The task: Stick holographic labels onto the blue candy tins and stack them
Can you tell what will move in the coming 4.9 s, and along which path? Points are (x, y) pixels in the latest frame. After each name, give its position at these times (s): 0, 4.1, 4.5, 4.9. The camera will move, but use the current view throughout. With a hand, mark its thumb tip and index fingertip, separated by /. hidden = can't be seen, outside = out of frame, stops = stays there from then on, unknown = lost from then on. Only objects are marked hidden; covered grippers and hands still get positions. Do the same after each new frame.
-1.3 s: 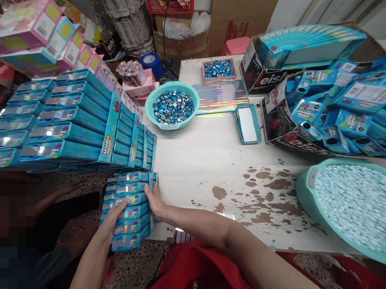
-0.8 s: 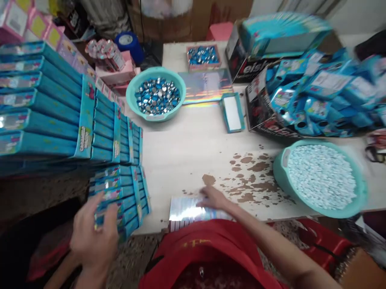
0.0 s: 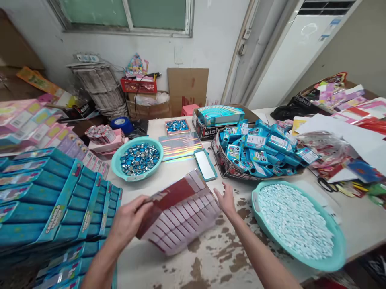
holographic label sheet: (179, 213) (291, 137) hidden hidden
left hand: (152, 203)/(154, 204) (360, 240)/(358, 226) (348, 236)/(369, 225) unknown
right hand: (216, 188)/(222, 182) outside (364, 197)/(353, 192) (362, 196)/(351, 194)

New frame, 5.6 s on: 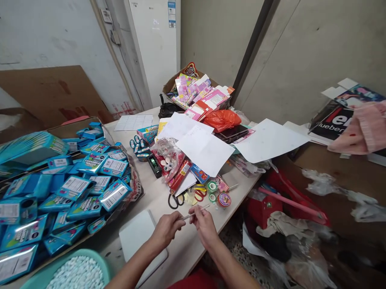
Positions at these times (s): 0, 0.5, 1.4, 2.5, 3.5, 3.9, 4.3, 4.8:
white pen: (198, 212) (205, 221) (216, 234) (194, 238) (196, 232) stops
white paper sheet with handwritten notes: (205, 149) (205, 150) (208, 252) (206, 243) stops
left hand: (182, 220)/(181, 224) (158, 237)/(155, 244) (172, 249)/(178, 243) (182, 261)/(187, 249) stops
right hand: (199, 205)/(194, 211) (221, 156)/(221, 159) (229, 248)/(229, 246) (188, 223)/(190, 223) (185, 225)/(185, 226) (187, 225)/(187, 226) stops

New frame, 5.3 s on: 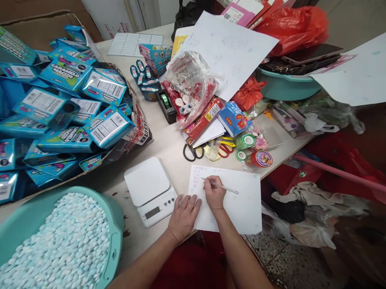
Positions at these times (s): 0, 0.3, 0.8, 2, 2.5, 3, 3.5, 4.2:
white pen: (222, 186) (224, 183) (223, 205) (218, 198) (217, 196) (221, 199) (255, 213) hidden
white paper sheet with handwritten notes: (225, 199) (225, 199) (225, 199) (225, 199) (225, 199) (222, 197) (225, 202) (230, 54)
left hand: (193, 209)/(200, 200) (193, 208)/(200, 200) (190, 203)/(194, 197) (200, 197)/(197, 195) (204, 194)/(202, 195) (187, 177)/(183, 168) (208, 173)/(201, 179) (201, 12)/outside
right hand: (207, 179)/(207, 181) (209, 177)/(209, 179) (211, 197)/(210, 197) (204, 194)/(203, 195) (204, 193)/(202, 194) (212, 195)/(214, 201) (241, 213)/(237, 216) (221, 173)/(224, 180)

